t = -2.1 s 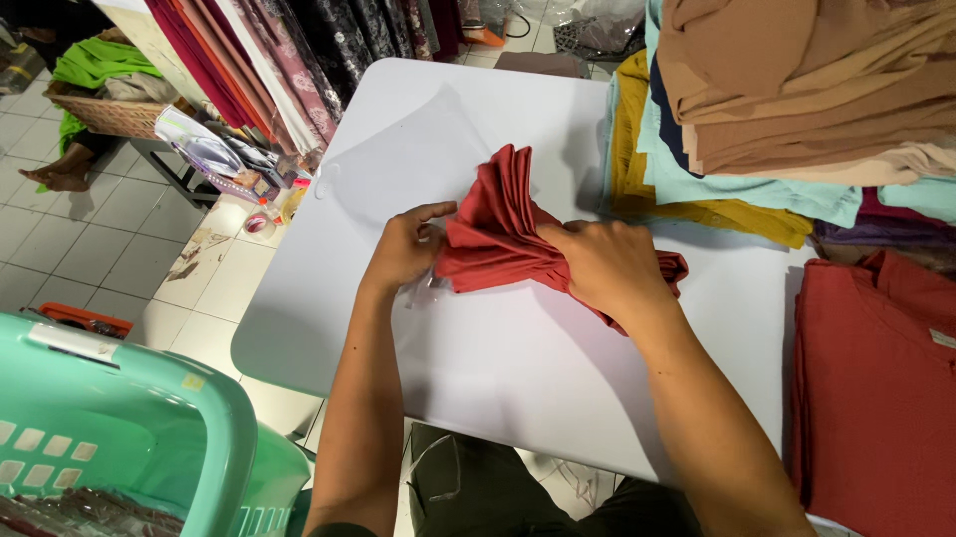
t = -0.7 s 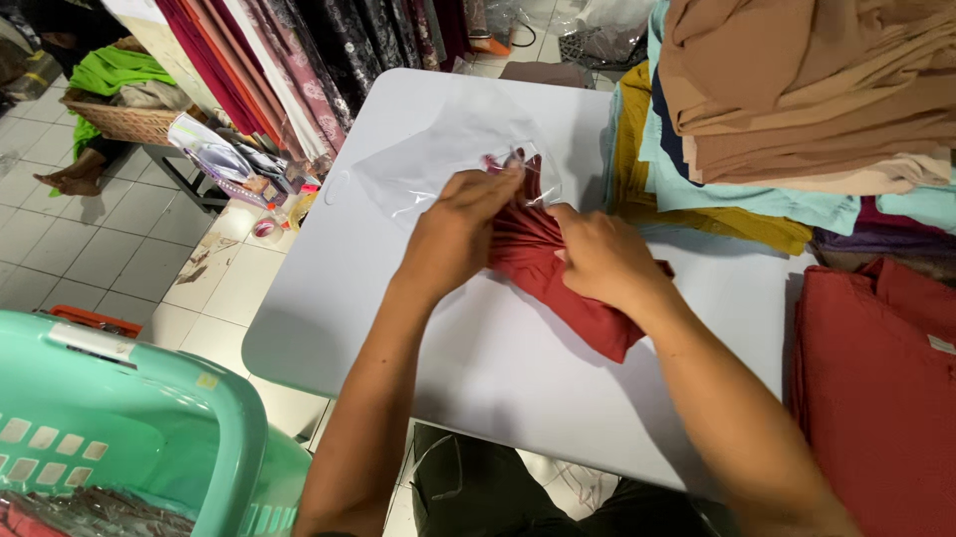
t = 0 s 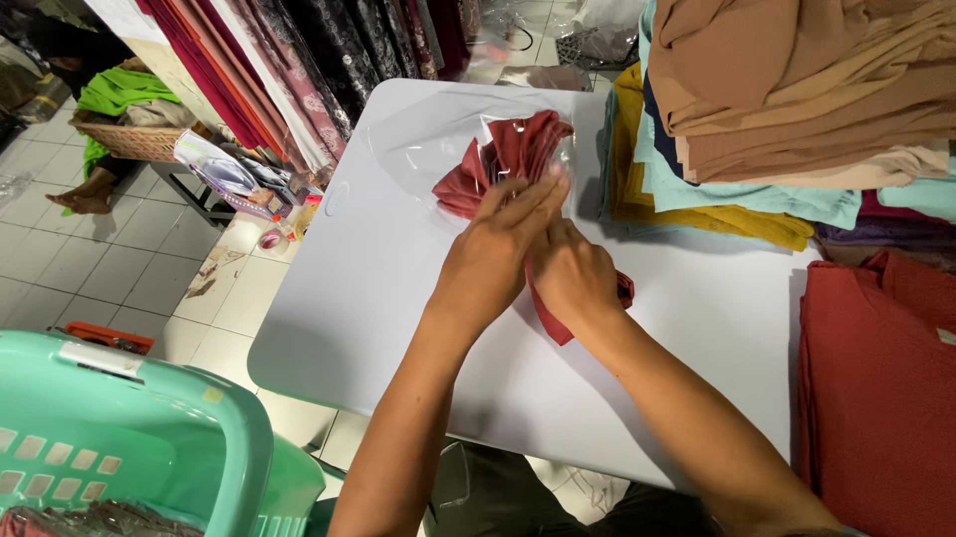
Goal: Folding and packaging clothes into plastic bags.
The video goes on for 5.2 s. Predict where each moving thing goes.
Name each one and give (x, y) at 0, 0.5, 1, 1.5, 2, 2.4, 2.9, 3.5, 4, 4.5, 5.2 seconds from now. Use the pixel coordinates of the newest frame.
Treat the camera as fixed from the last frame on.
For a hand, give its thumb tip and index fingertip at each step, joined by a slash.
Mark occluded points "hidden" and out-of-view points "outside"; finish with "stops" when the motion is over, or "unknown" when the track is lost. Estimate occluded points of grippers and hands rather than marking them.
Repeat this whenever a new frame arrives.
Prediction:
folded red shirt: (526, 201) (547, 190) (524, 204) (529, 199) (513, 204) (510, 210) (511, 227) (510, 241) (505, 258) (504, 266) (508, 249)
clear plastic bag: (471, 157) (508, 153) (513, 190) (497, 205) (502, 217) (506, 215) (512, 233) (509, 244) (511, 260) (512, 268) (514, 254)
left hand: (522, 238)/(566, 184) (530, 290)/(578, 255) (509, 234)/(502, 237) (485, 271)/(493, 273) (479, 271)/(491, 274) (478, 251)/(495, 266) (449, 238)/(449, 259) (418, 237)/(425, 258) (412, 202)/(408, 218) (399, 207)/(419, 225) (384, 219)/(397, 230)
right hand: (548, 247)/(540, 223) (559, 223)/(569, 211) (539, 272)/(546, 195) (556, 221)/(557, 179) (542, 209)/(541, 166) (516, 210)/(535, 183) (536, 222)/(538, 222) (483, 256)/(506, 182) (482, 241)/(509, 186) (473, 230)/(513, 180) (422, 255)/(416, 228)

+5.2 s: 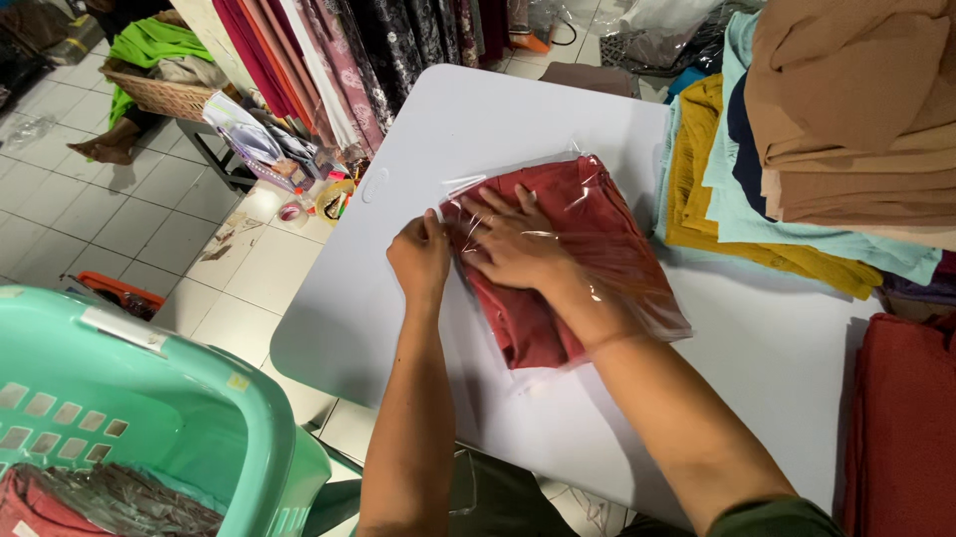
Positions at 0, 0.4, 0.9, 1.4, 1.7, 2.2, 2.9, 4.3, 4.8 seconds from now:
folded red shirt: (556, 261) (540, 259) (549, 257) (543, 259) (538, 259) (535, 263) (532, 246) (541, 254) (546, 256)
clear plastic bag: (559, 265) (544, 265) (556, 263) (549, 265) (539, 261) (536, 266) (552, 256) stops
left hand: (428, 214)/(438, 226) (445, 210)/(442, 219) (451, 207)/(451, 221) (443, 208)/(446, 224) (427, 209)/(427, 225) (442, 226)/(434, 232) (629, 299)/(625, 298) (455, 249)/(436, 240) (632, 400)/(634, 379)
right hand: (465, 258)/(461, 227) (528, 226)/(547, 186) (529, 228)/(589, 179) (524, 231)/(577, 170) (492, 277)/(490, 240) (544, 266)/(582, 216) (514, 240)/(563, 184) (587, 355)/(596, 280) (658, 296)/(655, 289)

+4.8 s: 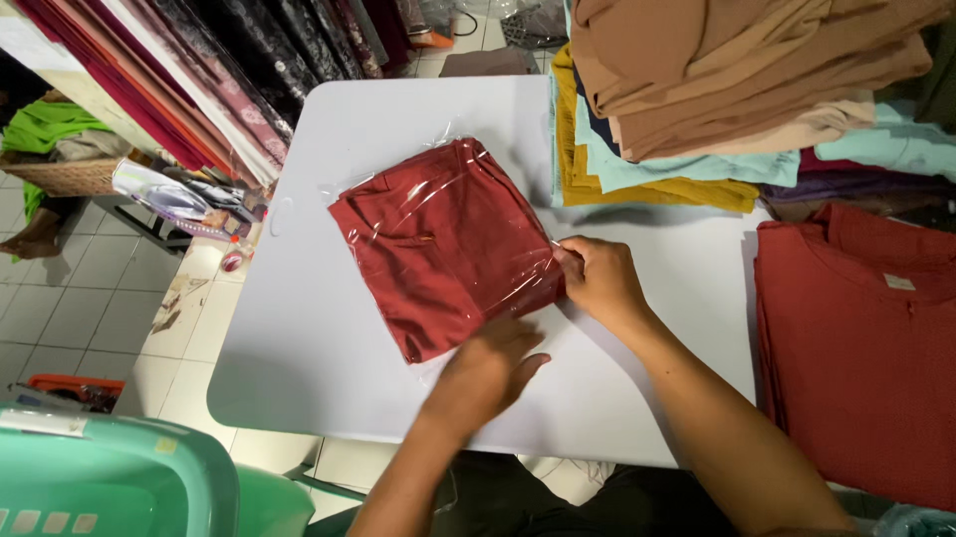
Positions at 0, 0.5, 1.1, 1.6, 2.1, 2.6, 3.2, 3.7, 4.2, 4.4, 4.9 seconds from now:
folded red shirt: (448, 246) (444, 242) (437, 222) (444, 222) (446, 221) (457, 246) stops
clear plastic bag: (448, 248) (444, 245) (437, 227) (446, 227) (427, 230) (464, 252) stops
left hand: (546, 360)/(545, 340) (522, 287)/(516, 244) (515, 279)/(523, 250) (425, 320)/(438, 303) (443, 300)/(445, 314) (415, 284)/(389, 268) (343, 224)/(347, 229) (345, 224)/(349, 226) (339, 226)/(348, 231) (350, 226)/(353, 233) (347, 222)/(350, 234)
right hand: (559, 257)/(556, 251) (562, 247)/(550, 241) (553, 251)/(540, 234) (553, 293)/(585, 306) (433, 227)/(430, 189) (411, 211)/(451, 139) (397, 200)/(444, 140) (406, 244)/(417, 183) (364, 249)/(352, 210) (374, 270)/(365, 239) (441, 284)/(449, 215)

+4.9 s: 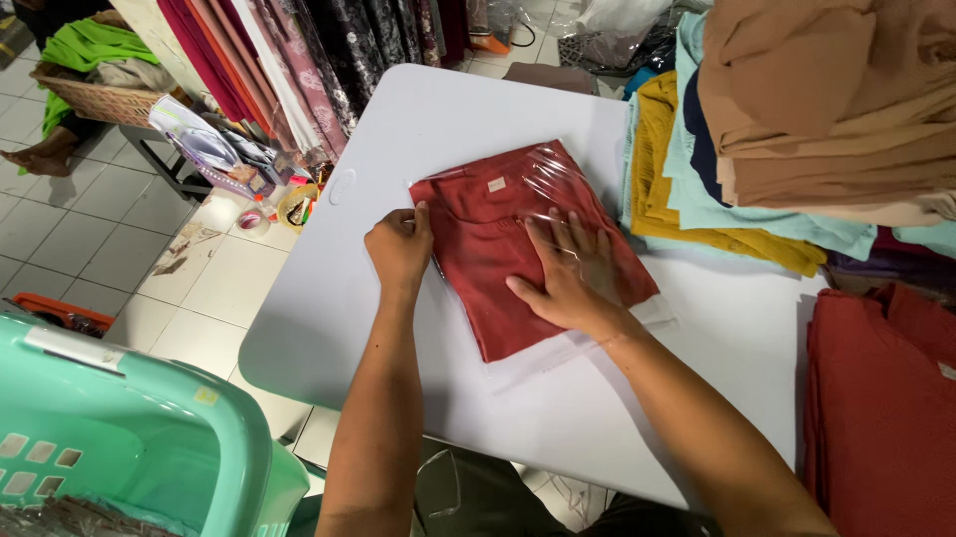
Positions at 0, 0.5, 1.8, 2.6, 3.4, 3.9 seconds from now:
folded red shirt: (530, 246) (534, 248) (505, 212) (504, 216) (510, 205) (503, 191)
clear plastic bag: (533, 257) (537, 259) (505, 223) (507, 228) (512, 213) (506, 200)
thin adhesive backing strip: hidden (595, 343) hidden (527, 323) (539, 305) hidden
left hand: (422, 206)/(420, 218) (402, 211)/(400, 228) (415, 226)/(399, 212) (447, 241)/(416, 231) (486, 296)/(488, 281) (462, 270)/(471, 261)
right hand: (512, 286)/(532, 219) (546, 410)/(559, 393) (571, 176)/(561, 190) (585, 246)/(596, 217) (576, 281)/(572, 263) (545, 262)/(556, 258)

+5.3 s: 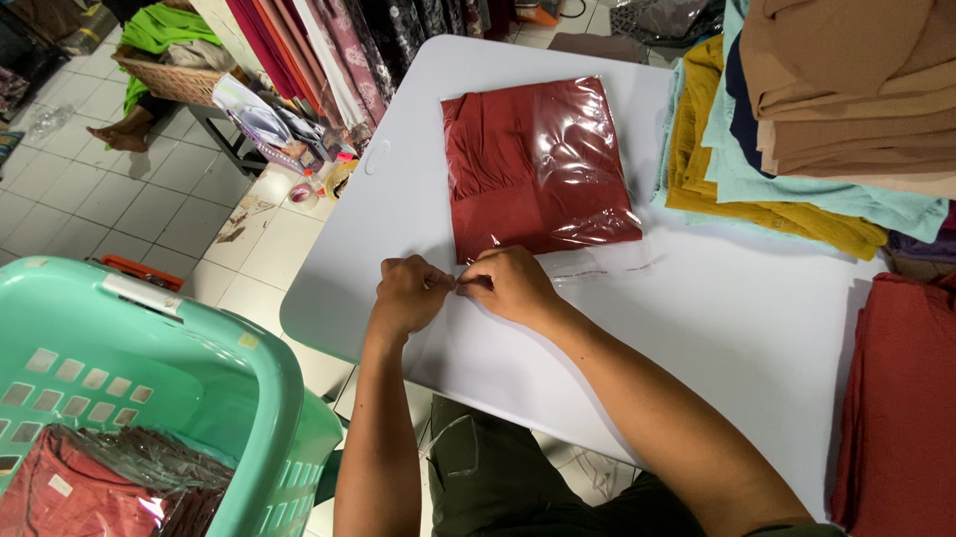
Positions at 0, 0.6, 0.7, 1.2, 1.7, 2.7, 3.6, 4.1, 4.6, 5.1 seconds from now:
thin adhesive backing strip: (575, 276) (570, 274) (571, 273) (555, 279) (634, 268) (661, 265) (724, 291) outside hidden hidden
left hand: (450, 280)/(447, 286) (454, 275)/(452, 278) (456, 276)/(452, 281) (457, 278)/(451, 282) (454, 286)/(448, 287) (478, 284)/(463, 288) (457, 271)/(453, 281) (449, 270)/(451, 282) (420, 286)/(437, 265) (471, 287)/(472, 275)
right hand: (466, 288)/(461, 283) (463, 291)/(463, 280) (468, 292)/(465, 281) (529, 287)/(532, 283) (688, 278)/(690, 286) (670, 270)/(678, 263) (741, 266)/(722, 264) outside outside (678, 270)/(665, 275)

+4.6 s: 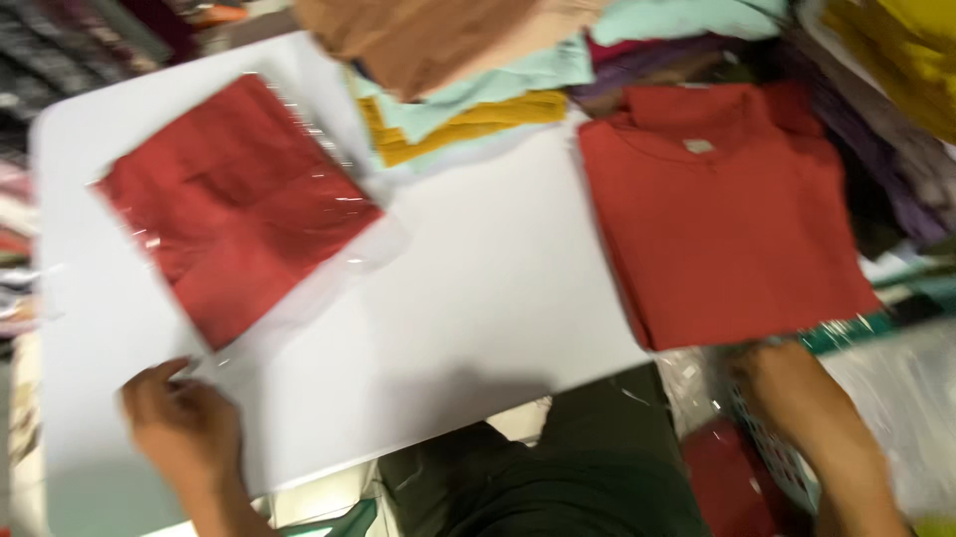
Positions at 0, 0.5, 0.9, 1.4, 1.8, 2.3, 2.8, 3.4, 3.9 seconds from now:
folded red shirt: (239, 209) (239, 209) (239, 209) (249, 208) (253, 210) (267, 211) (255, 207) (278, 242) (296, 242)
clear plastic bag: (248, 219) (248, 219) (249, 215) (256, 213) (255, 211) (268, 211) (256, 207) (279, 242) (297, 242)
left hand: (180, 397)/(185, 364) (233, 364)/(219, 354) (229, 372)/(229, 372) (208, 368)/(201, 364) (158, 346)/(177, 344) (188, 337)/(183, 345) (242, 311)/(238, 306) (227, 254)/(195, 231) (224, 239)/(201, 213)
right hand: (760, 394)/(746, 398) (410, 225)/(399, 237) (387, 227)/(391, 235) (395, 216)/(391, 213) (373, 190)/(374, 194) (384, 209)/(389, 203) (324, 275)/(310, 271) (262, 245)/(235, 206) (229, 231)/(225, 173)

